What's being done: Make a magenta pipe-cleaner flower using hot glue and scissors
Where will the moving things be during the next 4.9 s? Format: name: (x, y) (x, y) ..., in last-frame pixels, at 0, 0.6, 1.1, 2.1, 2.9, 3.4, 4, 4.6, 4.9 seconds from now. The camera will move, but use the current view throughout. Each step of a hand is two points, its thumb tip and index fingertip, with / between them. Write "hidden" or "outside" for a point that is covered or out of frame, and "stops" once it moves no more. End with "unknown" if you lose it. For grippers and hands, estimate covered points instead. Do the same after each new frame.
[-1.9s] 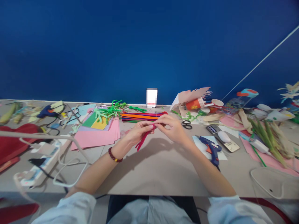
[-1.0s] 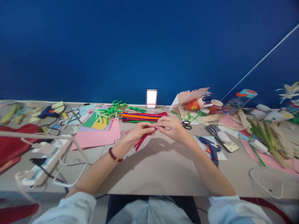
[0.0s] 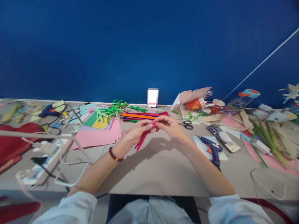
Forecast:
magenta pipe-cleaner bunch: (145, 135) (145, 134) (145, 135) (142, 145) (140, 144) stops
blue hot glue gun: (213, 148) (213, 148) (215, 147) (221, 150) (174, 141) (169, 146) stops
left hand: (153, 125)/(154, 124) (154, 124)/(154, 123) (154, 125)/(154, 124) (149, 136)/(149, 135) (147, 135)/(147, 133) (148, 136)/(149, 134) stops
right hand: (156, 124)/(155, 122) (157, 122)/(156, 119) (206, 142)/(206, 143) (217, 157)/(215, 156) (170, 147)/(165, 144) (164, 150)/(162, 151) (164, 150)/(163, 157) (164, 152)/(164, 160) (164, 151)/(162, 151)

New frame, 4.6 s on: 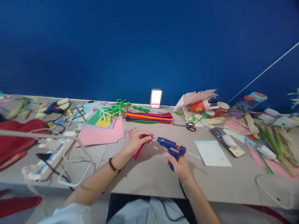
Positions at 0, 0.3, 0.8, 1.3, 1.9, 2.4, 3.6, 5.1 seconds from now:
right hand: (167, 153)/(166, 161) (167, 153)/(164, 153) (167, 153)/(168, 164) (166, 154)/(165, 153) (167, 155)/(166, 158) (166, 156)/(165, 158) (167, 157)/(167, 160) (167, 157)/(168, 161)

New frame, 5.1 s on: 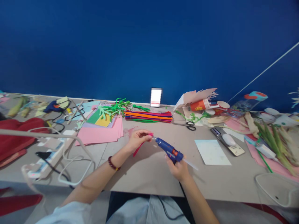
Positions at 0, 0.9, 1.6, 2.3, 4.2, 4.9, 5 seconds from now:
blue hot glue gun: (171, 151) (171, 152) (172, 152) (171, 151) (223, 157) stops
right hand: (166, 155)/(167, 160) (166, 156)/(166, 159) (166, 155)/(165, 154) (166, 156)/(164, 156) (225, 153)/(228, 169) (161, 141)/(158, 135) (156, 139)/(154, 134)

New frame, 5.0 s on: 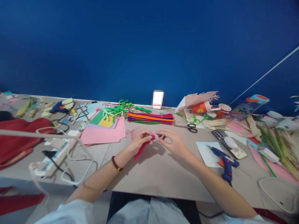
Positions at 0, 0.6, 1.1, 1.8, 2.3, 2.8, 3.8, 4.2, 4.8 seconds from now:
magenta pipe-cleaner bunch: (144, 145) (144, 146) (143, 146) (147, 139) (146, 139) (146, 142) (146, 142) (145, 142) (146, 136)
right hand: (158, 140)/(156, 135) (156, 139)/(152, 139) (153, 139)/(151, 139) (155, 131)/(155, 130) (154, 132)/(153, 132) (154, 132)/(153, 133) (153, 134)/(150, 130) (154, 135)/(149, 131) (153, 133)/(151, 130)

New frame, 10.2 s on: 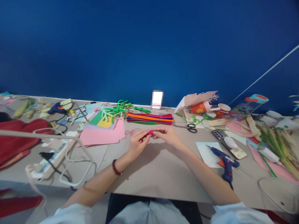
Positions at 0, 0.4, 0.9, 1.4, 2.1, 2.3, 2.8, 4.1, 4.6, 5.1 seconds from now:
magenta pipe-cleaner bunch: (146, 135) (146, 136) (147, 136) (147, 136) (149, 139) stops
left hand: (149, 136)/(152, 131) (149, 137)/(152, 132) (150, 137)/(152, 132) (149, 136)/(152, 134) (151, 133)/(153, 137) (151, 133)/(151, 139) (151, 133)/(153, 136) (153, 136)/(153, 138) (153, 137)/(154, 140) (154, 137)/(153, 141)
right hand: (153, 133)/(150, 131) (153, 133)/(151, 132) (153, 133)/(151, 133) (153, 133)/(151, 133) (153, 135)/(150, 130) (152, 135)/(149, 133) (153, 132)/(151, 126) (154, 137)/(152, 135) (154, 139)/(151, 138) (153, 139)/(150, 137)

